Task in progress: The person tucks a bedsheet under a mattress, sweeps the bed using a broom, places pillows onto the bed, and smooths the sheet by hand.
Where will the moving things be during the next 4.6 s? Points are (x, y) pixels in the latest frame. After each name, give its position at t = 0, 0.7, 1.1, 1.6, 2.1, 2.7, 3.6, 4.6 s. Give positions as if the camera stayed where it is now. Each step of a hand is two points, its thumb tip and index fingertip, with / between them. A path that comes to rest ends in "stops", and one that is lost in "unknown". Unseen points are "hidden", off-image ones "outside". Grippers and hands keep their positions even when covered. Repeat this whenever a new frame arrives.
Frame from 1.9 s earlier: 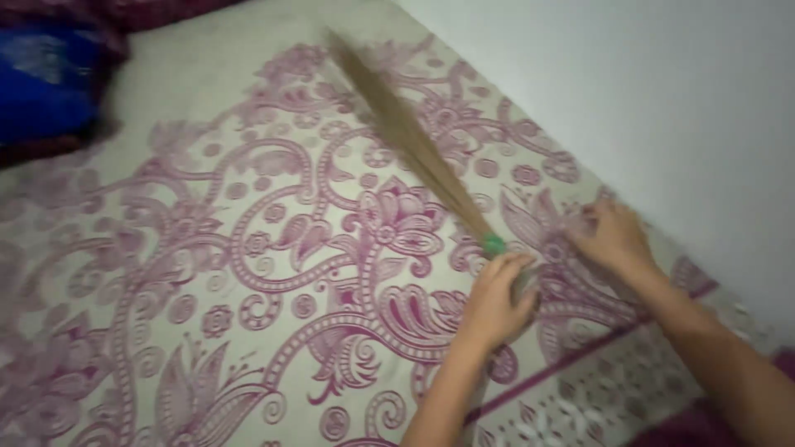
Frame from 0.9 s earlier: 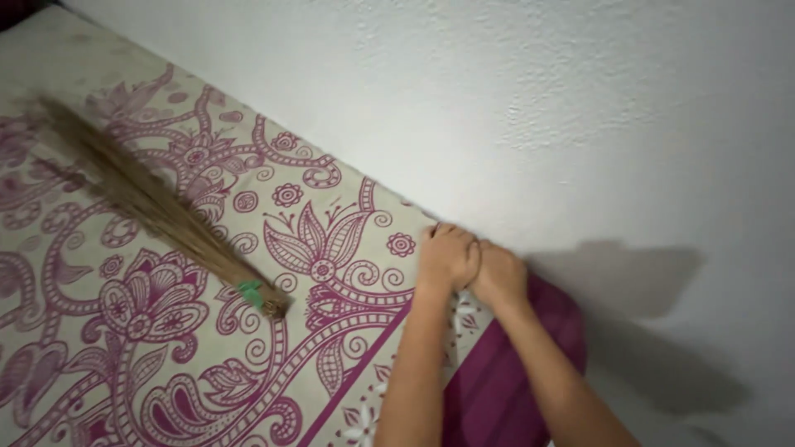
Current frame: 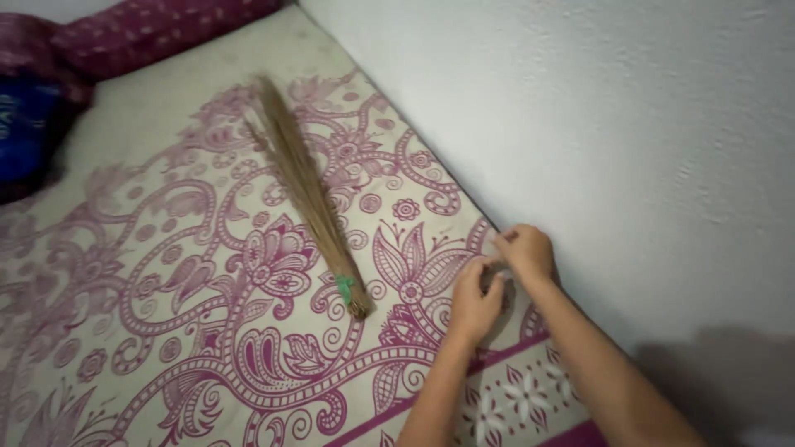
cream and magenta floral bedsheet: (211, 261) (199, 264) (206, 269) (207, 258) (210, 268) (288, 255) (285, 262) (179, 303)
left hand: (500, 276)/(496, 263) (495, 284)/(497, 274) (498, 286)/(500, 276) (532, 319)/(523, 310) (556, 364)/(532, 313) outside/(645, 394) (666, 414)/(657, 406) (487, 394)/(459, 341)
right hand: (492, 236)/(503, 237) (507, 248)/(505, 234) (519, 256)/(519, 260) (524, 268)/(537, 274) (525, 294)/(526, 268) outside/(653, 434) outside (494, 330)/(504, 289)

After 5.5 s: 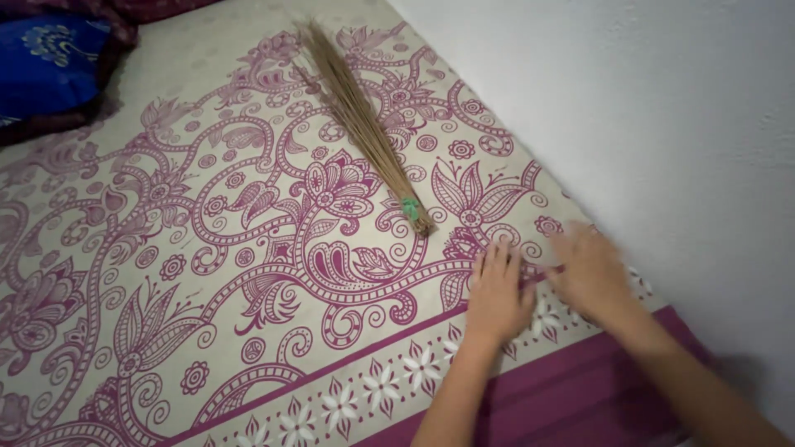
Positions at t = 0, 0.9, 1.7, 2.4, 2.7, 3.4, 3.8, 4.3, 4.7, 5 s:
stick broom with green binding: (366, 130) (404, 153) (506, 143) (507, 160) (483, 130) (483, 130) (483, 130) hidden hidden hidden
cream and magenta floral bedsheet: (255, 211) (248, 226) stops
left hand: (543, 291)/(522, 254) (496, 247)/(473, 234) (526, 276)/(500, 236) (527, 276)/(502, 237) (471, 207)/(458, 187) unknown
right hand: (549, 271)/(556, 235) (441, 220)/(453, 190) (577, 228)/(572, 199) (565, 241)/(572, 206) (481, 213)/(482, 159) unknown

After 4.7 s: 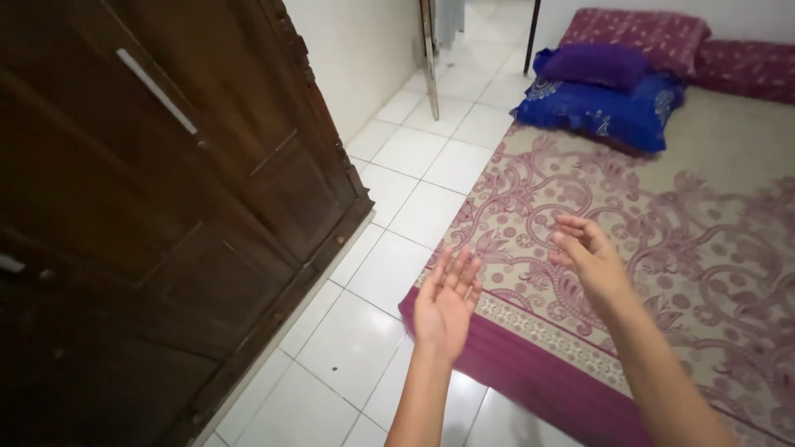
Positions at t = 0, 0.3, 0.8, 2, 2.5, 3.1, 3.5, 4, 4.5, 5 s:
small purple pillow: (593, 66) (593, 66) (593, 66) (593, 66) (593, 66) (593, 66) (597, 73) (613, 16) (635, 13) (635, 13)
left hand: (437, 270)/(452, 250) (395, 191)/(409, 177) (345, 104)/(360, 96) outside outside outside/(550, 3) (563, 22)/(568, 32) outside/(590, 13) outside/(585, 8) (576, 7)/(582, 18)
right hand: (561, 234)/(559, 219) (509, 164)/(510, 161) (433, 95)/(434, 95) outside outside (567, 55)/(564, 65) (584, 71)/(578, 93) outside/(622, 12) (620, 31)/(619, 41) (597, 20)/(599, 26)

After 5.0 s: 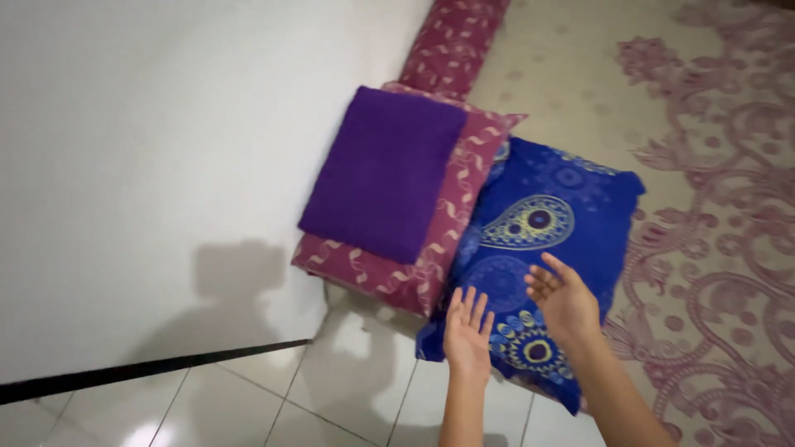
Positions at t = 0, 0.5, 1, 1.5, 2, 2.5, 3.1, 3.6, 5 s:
cream and magenta floral bedsheet: (714, 223) (714, 223) (714, 223) (714, 223) (622, 345) (647, 349) (638, 352) (728, 363) (733, 401)
left hand: (453, 306)/(459, 288) (552, 406)/(551, 382) (548, 403)/(535, 390) (541, 379)/(519, 356) (539, 380)/(534, 364) (538, 375)/(511, 352) (542, 376)/(537, 366) (612, 436)/(612, 414) (581, 410)/(586, 410)
right hand: (559, 265)/(544, 258) (714, 395)/(702, 396) (618, 427)/(604, 421) (569, 391)/(560, 392) (570, 388)/(565, 386) (556, 395)/(552, 392) (557, 388)/(550, 386) (643, 425)/(657, 422) (601, 423)/(606, 423)

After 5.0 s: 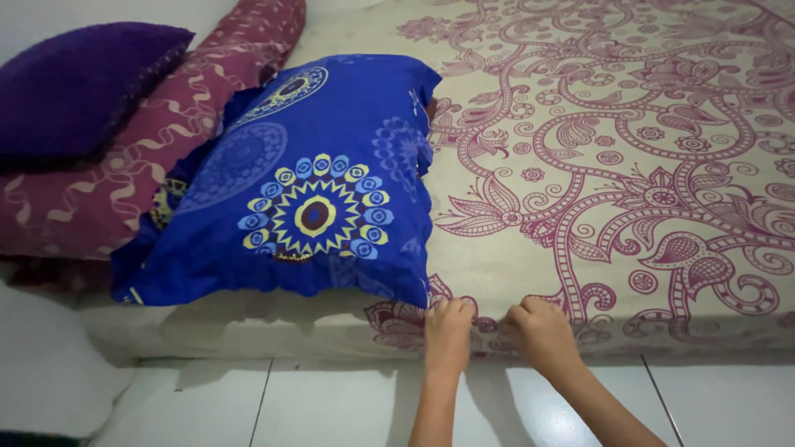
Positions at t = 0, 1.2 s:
cream and magenta floral bedsheet: (609, 155) (598, 200)
left hand: (465, 320)/(471, 314) (486, 332)/(470, 297)
right hand: (506, 328)/(510, 323) (501, 368)/(498, 357)

